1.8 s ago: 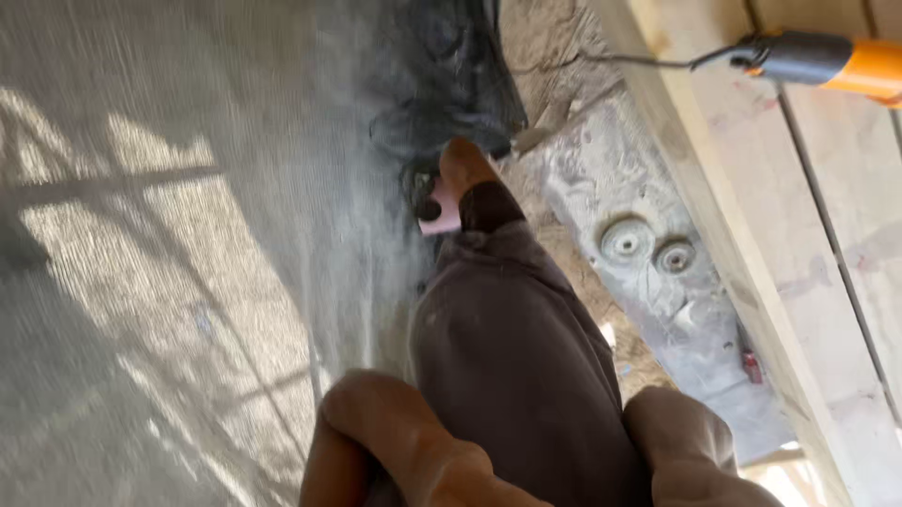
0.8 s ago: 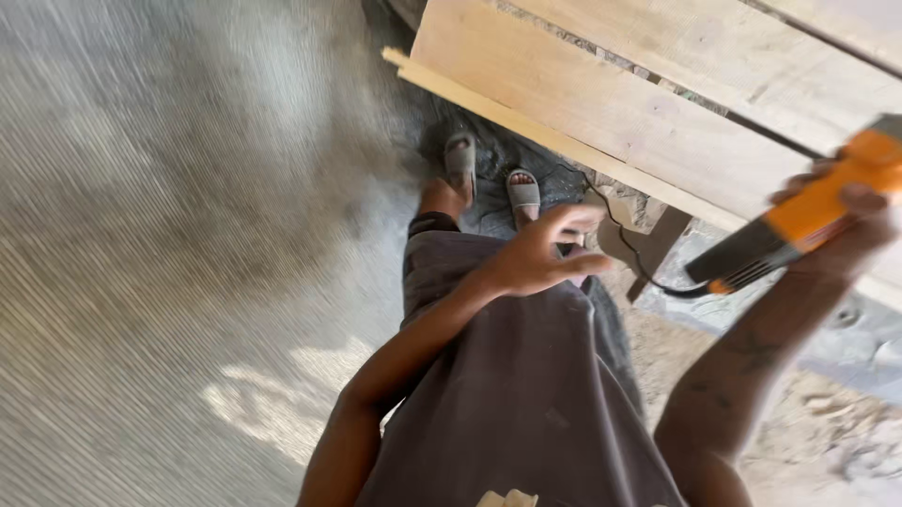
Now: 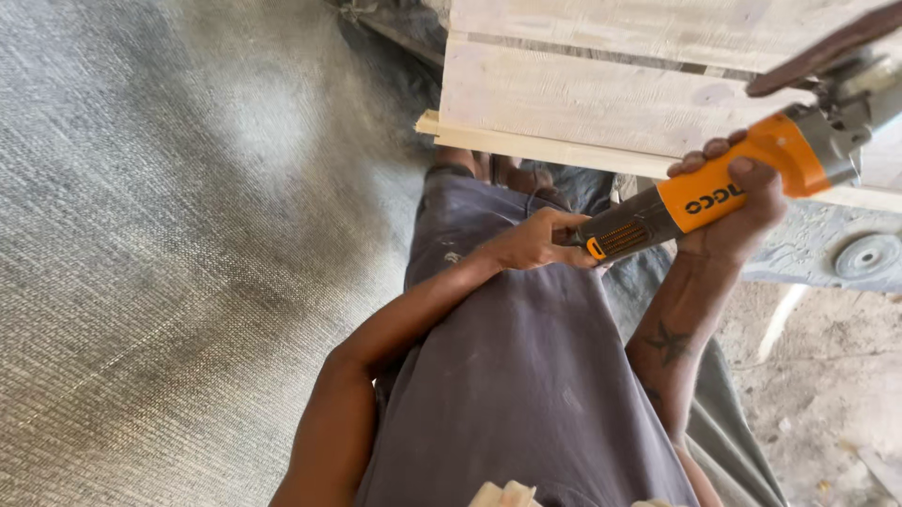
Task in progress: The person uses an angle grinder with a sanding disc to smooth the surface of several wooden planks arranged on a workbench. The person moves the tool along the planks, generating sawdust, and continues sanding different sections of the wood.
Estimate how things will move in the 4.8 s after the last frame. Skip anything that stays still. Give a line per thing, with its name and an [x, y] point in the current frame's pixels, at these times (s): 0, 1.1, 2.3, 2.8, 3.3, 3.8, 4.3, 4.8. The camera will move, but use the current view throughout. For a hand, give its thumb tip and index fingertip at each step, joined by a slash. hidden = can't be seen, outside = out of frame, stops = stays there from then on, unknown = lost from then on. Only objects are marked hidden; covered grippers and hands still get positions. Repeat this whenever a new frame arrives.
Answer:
orange and grey angle grinder: [754, 166] [603, 38] [556, 15] outside [596, 19] [825, 89] [603, 39] [491, 39]
left hand: [587, 264]/[607, 231] [598, 55]/[566, 74] [551, 33]/[533, 49] [513, 20]/[497, 42] [588, 37]/[560, 56] [835, 111]/[764, 122] [602, 60]/[575, 76] [482, 61]/[475, 79]
right hand: [746, 170]/[743, 140] [565, 62]/[578, 65] [532, 36]/[551, 42] [492, 11]/[514, 21] [576, 41]/[586, 52] [781, 100]/[794, 101] [579, 59]/[593, 60] [466, 71]/[498, 68]

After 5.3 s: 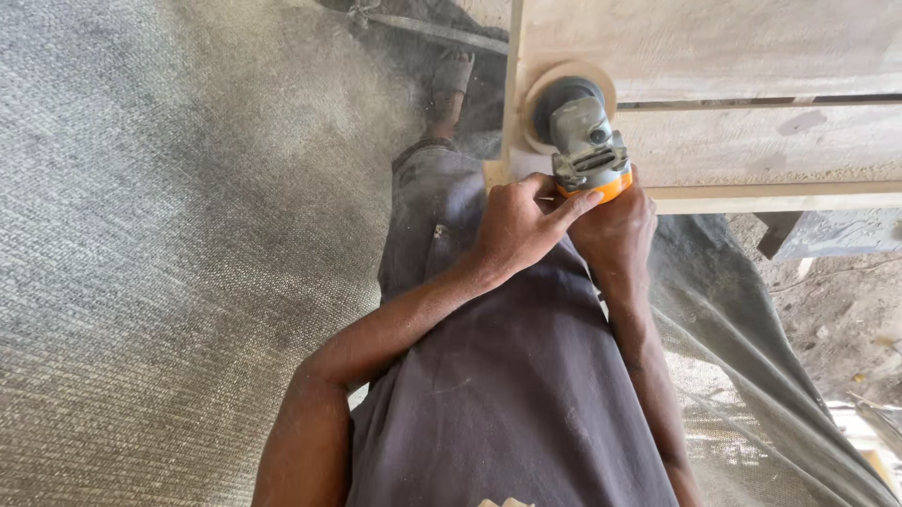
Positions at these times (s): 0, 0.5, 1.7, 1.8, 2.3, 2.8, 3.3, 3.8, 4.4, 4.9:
orange and grey angle grinder: [589, 161] [628, 159] [754, 158] [793, 156] [813, 157] [613, 172] [704, 158] [638, 171] [577, 176] [612, 180]
left hand: [596, 201]/[566, 196] [642, 200]/[614, 199] [771, 200]/[730, 198] [808, 203]/[760, 202] [835, 203]/[777, 207] [631, 208]/[612, 208] [720, 207]/[689, 222] [658, 215]/[644, 210] [598, 220]/[593, 211] [636, 220]/[625, 217]
right hand: [570, 187]/[602, 176] [609, 182]/[640, 169] [712, 183]/[757, 162] [748, 185]/[790, 163] [774, 182]/[811, 162] [595, 196]/[635, 169] [681, 187]/[717, 160] [619, 205]/[666, 174] [572, 209]/[611, 175] [619, 206]/[640, 179]

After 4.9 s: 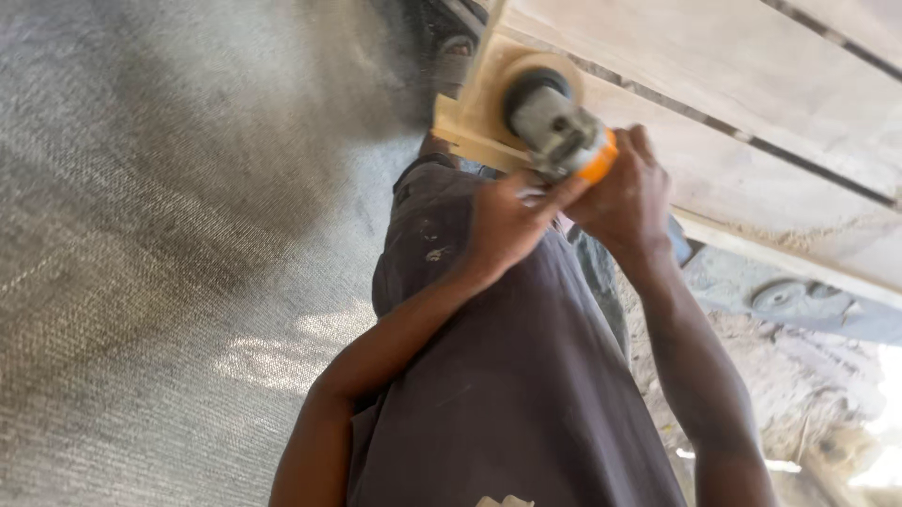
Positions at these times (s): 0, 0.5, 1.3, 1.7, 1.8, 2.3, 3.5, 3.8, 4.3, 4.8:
orange and grey angle grinder: [568, 142] [667, 185] [700, 191] [743, 202] [771, 218] [860, 255] [752, 198] [845, 236] [824, 200] [862, 202]
left hand: [581, 187]/[568, 188] [681, 226]/[656, 219] [716, 235]/[683, 236] [754, 243]/[727, 238] [788, 261]/[758, 254] [877, 296]/[832, 293] [764, 238]/[736, 234] [859, 276]/[814, 271] [831, 243]/[785, 230] [876, 241]/[829, 226]
right hand: [565, 175]/[593, 153] [651, 210]/[688, 198] [684, 225]/[716, 204] [716, 232]/[757, 210] [742, 248]/[781, 230] [824, 268]/[856, 254] [729, 224]/[762, 210] [805, 248]/[839, 244] [787, 222]/[808, 217] [830, 217]/[844, 224]

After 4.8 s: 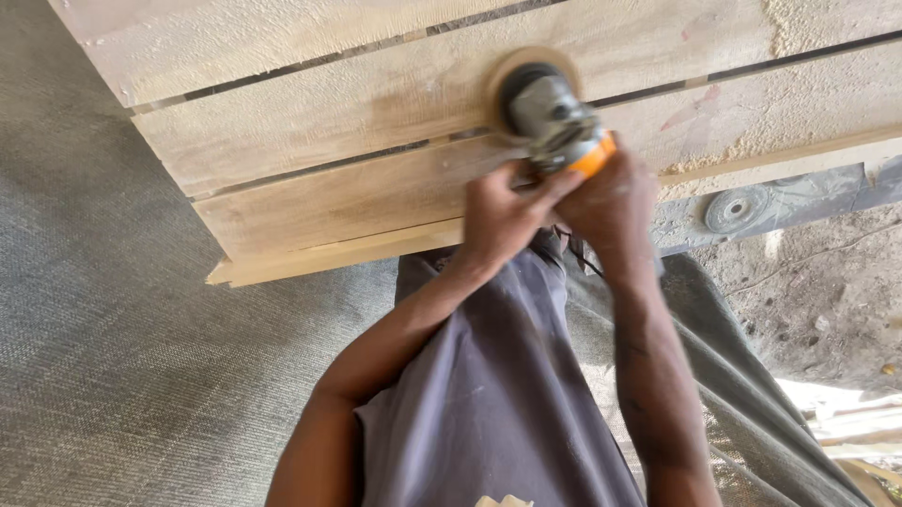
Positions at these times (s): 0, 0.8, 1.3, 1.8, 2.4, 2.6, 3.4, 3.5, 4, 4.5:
orange and grey angle grinder: [564, 135] [506, 98] [772, 51] [641, 71] [647, 145] [749, 130] outside outside outside outside
left hand: [571, 178]/[555, 174] [515, 134]/[504, 128] [788, 84]/[730, 89] [643, 110]/[621, 102] [656, 181]/[635, 179] [753, 172]/[722, 169] outside outside [487, 209]/[512, 202] [434, 169]/[455, 136]
right hand: [554, 163]/[588, 156] [498, 133]/[539, 122] [745, 85]/[769, 102] [625, 95]/[659, 100] [632, 174]/[666, 158] [711, 161]/[739, 150] outside outside outside outside

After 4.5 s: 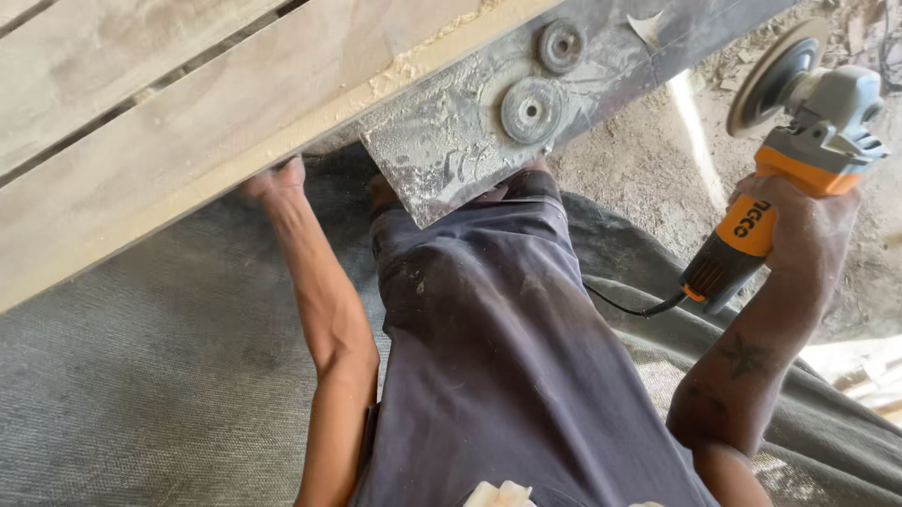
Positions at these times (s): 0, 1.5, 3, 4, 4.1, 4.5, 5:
orange and grey angle grinder: [796, 169] [476, 16] outside outside outside outside outside
panel of pale wooden planks: [183, 85] outside stops
left hand: [223, 170]/[242, 136] [502, 8]/[447, 31] outside outside outside outside outside
right hand: [761, 193]/[770, 159] [492, 58]/outside outside outside outside outside outside

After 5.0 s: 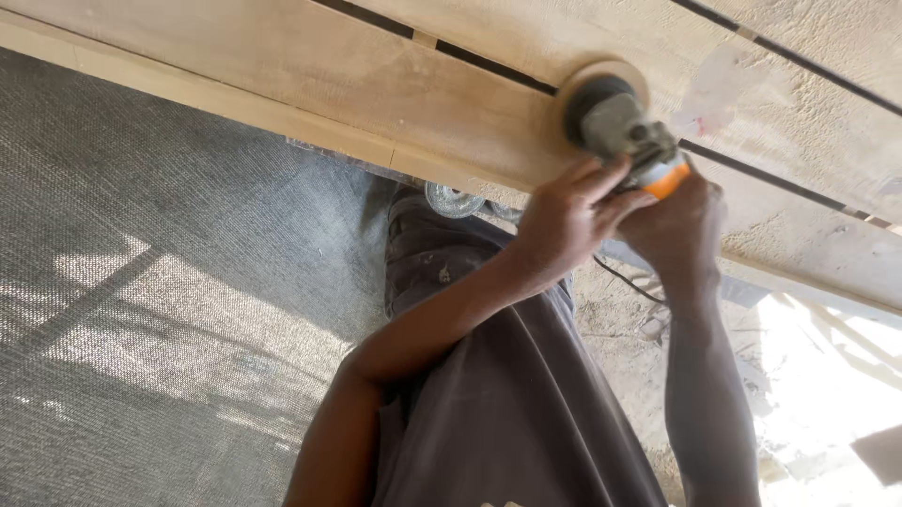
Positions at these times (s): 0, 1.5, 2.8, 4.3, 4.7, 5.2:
orange and grey angle grinder: [641, 152] [744, 231] [655, 161] [837, 264] [789, 250] [686, 212]
left hand: [649, 200]/[634, 153] [754, 284]/[737, 243] [664, 207]/[642, 168] [858, 307]/[834, 274] [812, 296]/[788, 260] [698, 256]/[676, 223]
right hand: [620, 177]/[646, 161] [721, 249]/[753, 240] [630, 195]/[663, 153] [806, 277]/[833, 270] [762, 265]/[791, 258] [667, 236]/[701, 214]

